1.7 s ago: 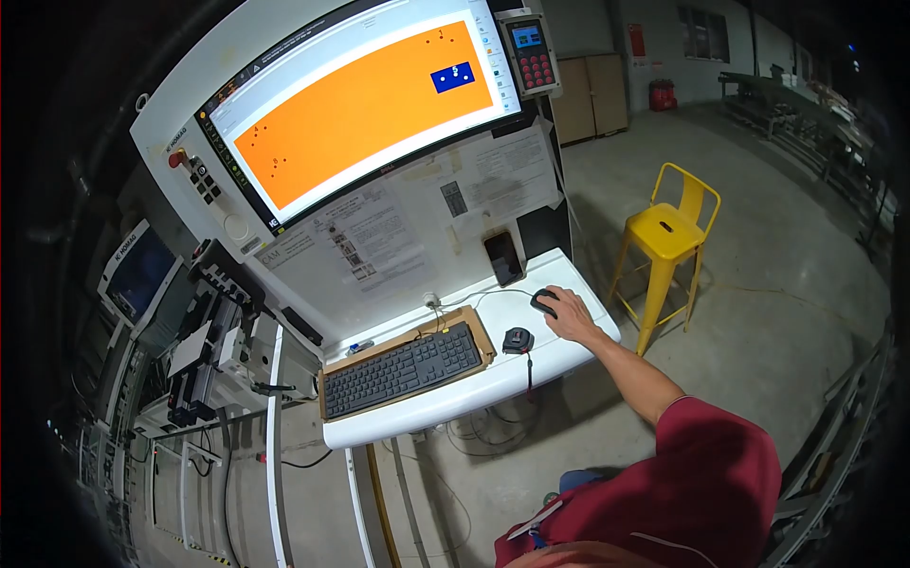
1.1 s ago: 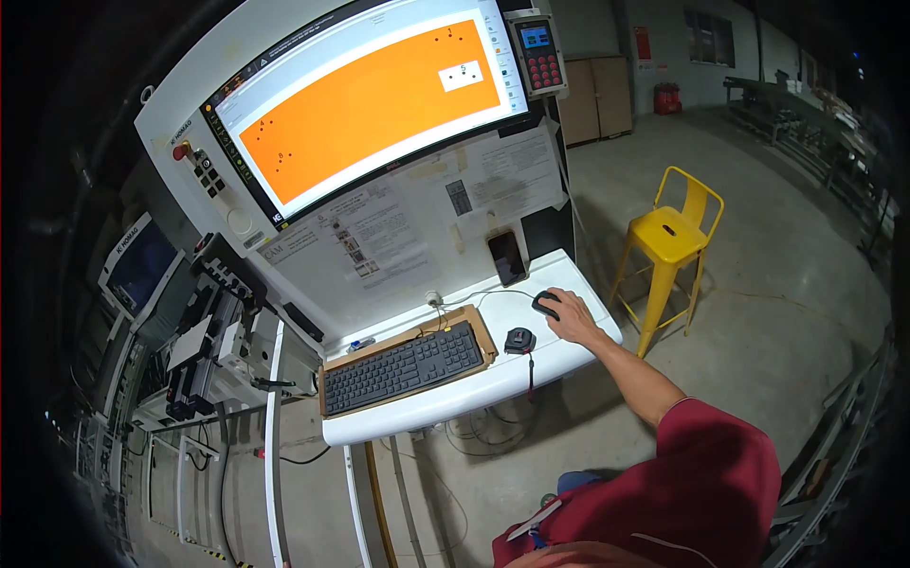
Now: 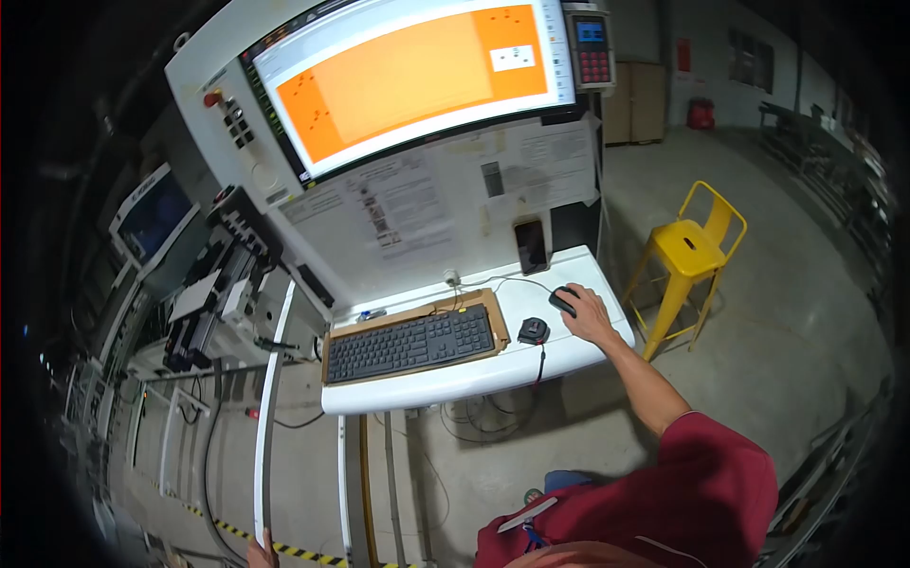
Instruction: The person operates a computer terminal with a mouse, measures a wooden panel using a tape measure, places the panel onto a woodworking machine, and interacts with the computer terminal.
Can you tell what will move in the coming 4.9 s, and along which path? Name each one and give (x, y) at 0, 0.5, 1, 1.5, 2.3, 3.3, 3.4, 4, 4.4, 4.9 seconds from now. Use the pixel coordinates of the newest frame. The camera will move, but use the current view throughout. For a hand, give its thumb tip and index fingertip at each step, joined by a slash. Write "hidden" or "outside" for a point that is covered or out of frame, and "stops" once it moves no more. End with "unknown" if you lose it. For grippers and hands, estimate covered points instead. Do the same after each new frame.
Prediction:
black computer mouse: (564, 301) (559, 305) (557, 305) (542, 340) hidden hidden hidden hidden hidden hidden
left hand: (265, 541)/(260, 546) (264, 532)/(260, 546) (279, 536)/(252, 532) outside unknown
right hand: (566, 315)/(561, 294) (566, 318)/(558, 296) (564, 315)/(558, 292) (474, 435)/(486, 437) outside unknown

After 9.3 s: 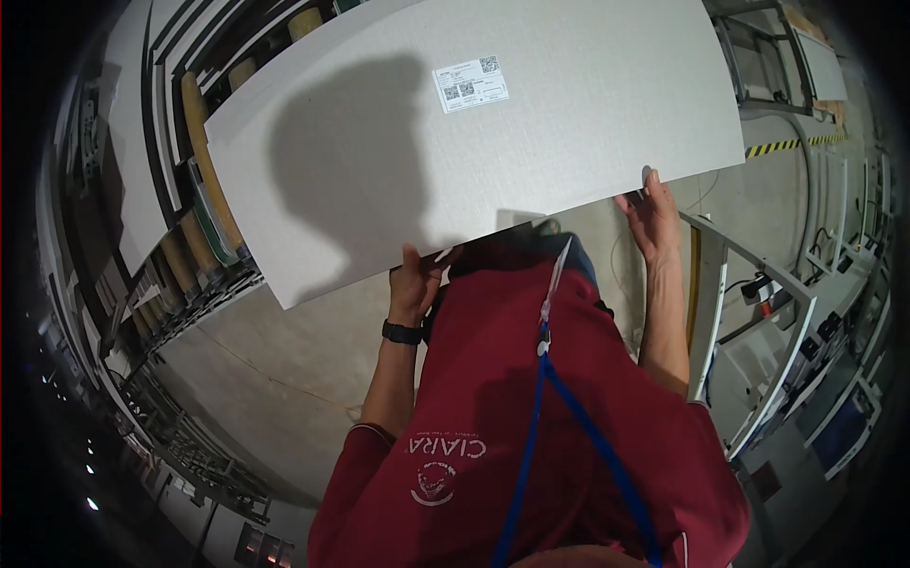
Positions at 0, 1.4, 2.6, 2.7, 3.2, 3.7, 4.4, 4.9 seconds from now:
left hand: (403, 242)/(427, 226) (782, 392)/(788, 376) (781, 388)/(787, 369) (781, 389)/(786, 370) (776, 385)/(783, 361) (776, 384)/(784, 360) (777, 380)/(784, 357) (775, 390)/(783, 367)
right hand: (655, 174)/(641, 168) (551, 519)/(545, 531) (549, 516)/(551, 525) stops

